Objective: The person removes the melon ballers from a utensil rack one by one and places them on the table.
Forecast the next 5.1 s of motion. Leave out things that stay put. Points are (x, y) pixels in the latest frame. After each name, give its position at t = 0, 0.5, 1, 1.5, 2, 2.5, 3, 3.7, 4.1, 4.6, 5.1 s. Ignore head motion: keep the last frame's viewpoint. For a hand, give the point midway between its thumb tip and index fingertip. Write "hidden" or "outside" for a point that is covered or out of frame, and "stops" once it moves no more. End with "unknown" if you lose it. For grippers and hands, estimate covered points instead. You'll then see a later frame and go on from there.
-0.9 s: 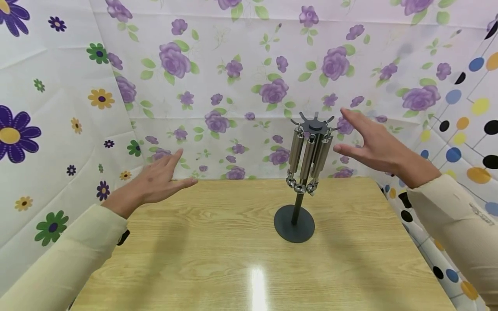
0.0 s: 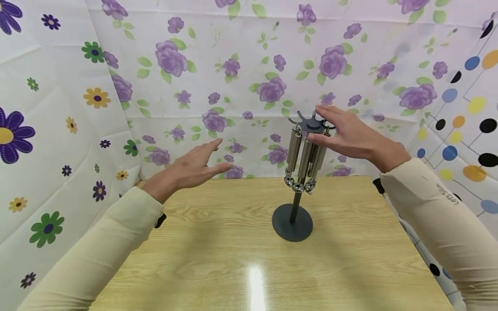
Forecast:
steel melon baller: (292, 156) (292, 156) (292, 156) (292, 156) (294, 154) (288, 151) (268, 154) (242, 165) (231, 171) (217, 182) (216, 194)
left hand: (224, 151) (250, 145) (278, 140) (292, 140) (294, 140) (288, 138) (267, 142) (240, 154) (229, 159) (218, 169) (216, 179)
right hand: (306, 123) (307, 126) (310, 125) (309, 126) (309, 126) (311, 127) (315, 125) (319, 124) stops

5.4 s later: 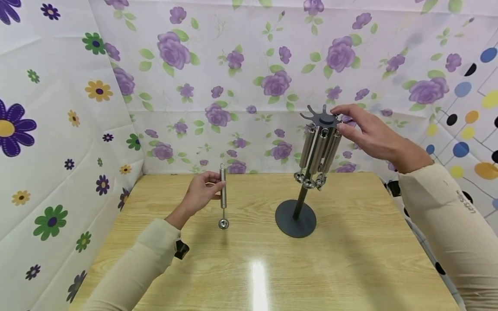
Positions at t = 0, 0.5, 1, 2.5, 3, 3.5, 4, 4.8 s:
steel melon baller: (223, 196) (236, 206) (245, 214) (251, 222) (251, 224) stops
left hand: (222, 180) (235, 190) (244, 198) (249, 207) (249, 211) (249, 211) (249, 203) (264, 182)

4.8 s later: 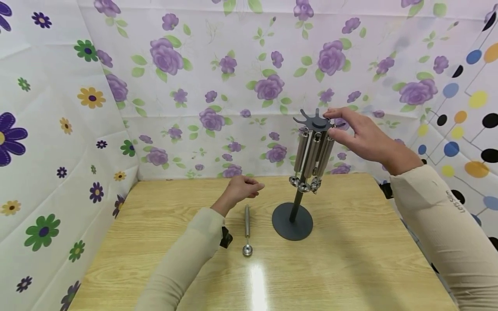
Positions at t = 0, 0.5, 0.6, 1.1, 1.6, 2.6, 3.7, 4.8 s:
steel melon baller: (300, 157) (300, 157) (300, 157) (300, 157) (300, 157) (282, 161) (245, 187) (234, 215)
left hand: (259, 185) (272, 175) (274, 173) (288, 160) (298, 156) (281, 159) (245, 183) (234, 205)

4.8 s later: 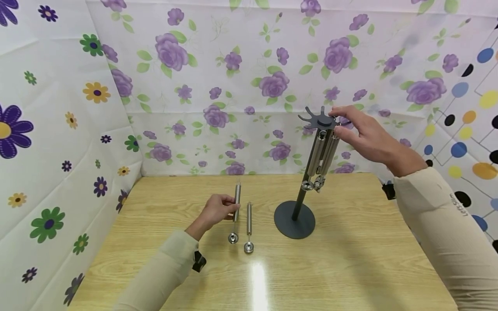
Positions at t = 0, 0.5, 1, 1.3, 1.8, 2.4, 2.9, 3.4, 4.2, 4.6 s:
steel melon baller: (237, 213) (236, 214) (238, 215) (235, 219) (235, 222) (237, 223) (240, 227) stops
left hand: (237, 203) (235, 205) (235, 207) (233, 209) (233, 214) (235, 219) (232, 216) (245, 194) (281, 174) (298, 166)

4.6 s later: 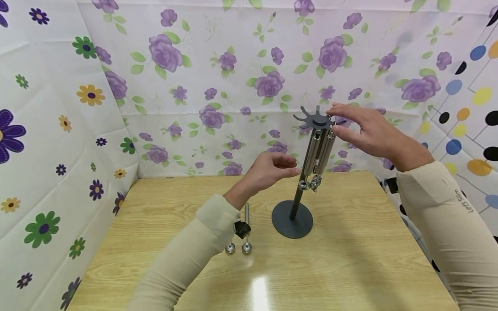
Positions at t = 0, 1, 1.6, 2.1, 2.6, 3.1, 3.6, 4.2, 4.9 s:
steel melon baller: (310, 159) (312, 160) (310, 161) (304, 164) (286, 169) (261, 178) (246, 183) (232, 195) (224, 206)
left hand: (293, 166) (311, 158) (310, 159) (303, 161) (285, 165) (261, 174) (246, 177) (233, 186) (226, 197)

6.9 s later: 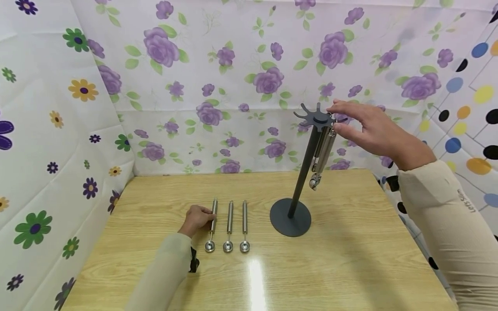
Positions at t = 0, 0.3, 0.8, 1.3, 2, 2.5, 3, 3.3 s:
left hand: (213, 214) (213, 215) (213, 218) (208, 207) (220, 189) (228, 181) stops

